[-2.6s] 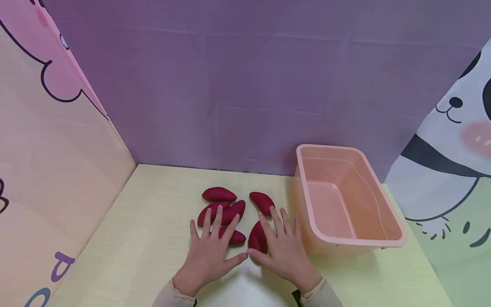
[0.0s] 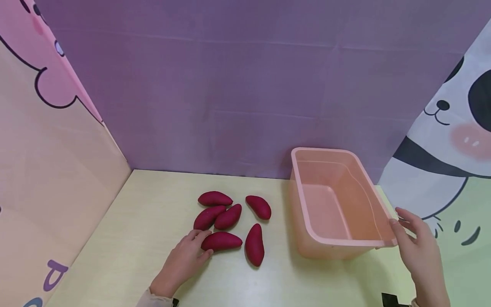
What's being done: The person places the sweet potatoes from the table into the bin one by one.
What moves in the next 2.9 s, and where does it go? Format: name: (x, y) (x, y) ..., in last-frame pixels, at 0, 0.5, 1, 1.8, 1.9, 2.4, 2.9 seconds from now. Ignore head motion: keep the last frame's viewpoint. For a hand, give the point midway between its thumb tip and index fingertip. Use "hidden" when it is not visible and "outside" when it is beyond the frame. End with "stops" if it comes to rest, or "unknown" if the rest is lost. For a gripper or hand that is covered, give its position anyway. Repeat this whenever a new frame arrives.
dark red sweet potato: (222, 241) (222, 241) (222, 240) (222, 240) (222, 240) (227, 233) (248, 215)
left hand: (207, 239) (207, 239) (208, 239) (210, 239) (210, 239) (213, 232) (230, 215)
right hand: (381, 213) (383, 218) (383, 223) stops

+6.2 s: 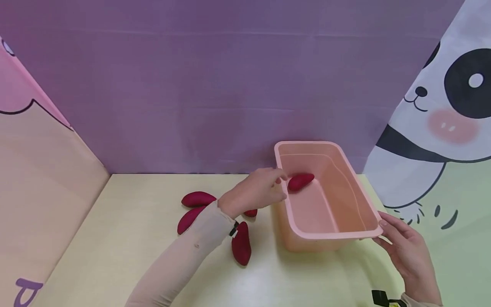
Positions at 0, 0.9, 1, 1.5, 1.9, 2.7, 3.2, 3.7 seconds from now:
dark red sweet potato: (190, 220) (190, 220) (190, 220) (193, 218) (193, 218) (197, 207) (229, 188) (289, 164)

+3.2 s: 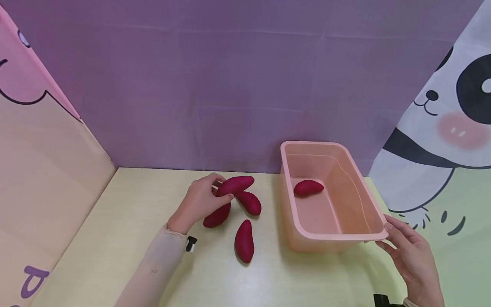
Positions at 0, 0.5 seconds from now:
dark red sweet potato: (235, 186) (295, 164)
left hand: (224, 188) (278, 167)

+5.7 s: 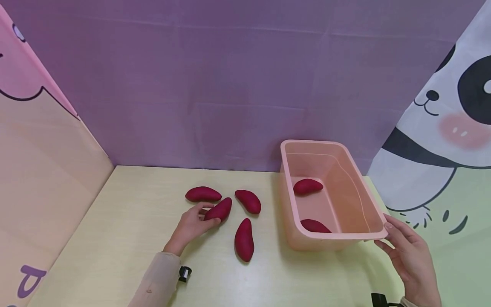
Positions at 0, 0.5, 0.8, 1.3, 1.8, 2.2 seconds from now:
dark red sweet potato: (219, 211) (225, 205) (231, 200) (250, 189) (280, 173) hidden
left hand: (211, 211) (218, 205) (223, 201) (242, 191) (270, 175) unknown

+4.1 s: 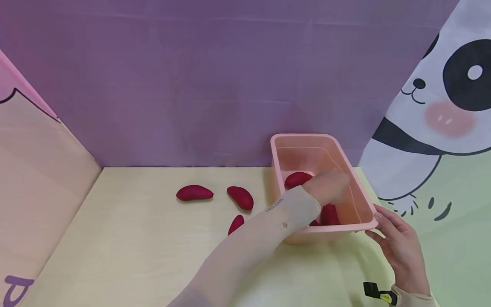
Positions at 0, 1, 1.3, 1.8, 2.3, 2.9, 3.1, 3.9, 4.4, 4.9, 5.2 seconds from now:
dark red sweet potato: (194, 193) (194, 193) (194, 193) (194, 193) (194, 193) (193, 193) (194, 193) (197, 189) (205, 183) (220, 176) (237, 172)
left hand: (332, 198) (264, 188) (233, 190) (181, 188) (175, 188) (182, 190) (183, 191) (187, 189) (195, 182) (208, 176) (224, 172)

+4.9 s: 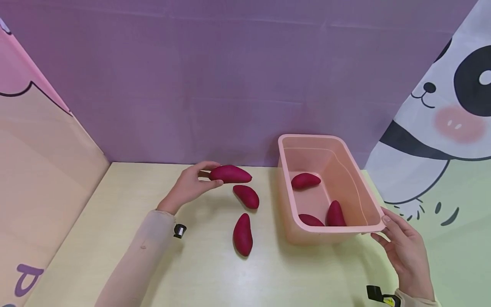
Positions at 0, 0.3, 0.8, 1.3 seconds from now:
dark red sweet potato: (230, 174) (247, 171) (288, 168) (331, 169)
left hand: (216, 174) (232, 170) (272, 165) (315, 165)

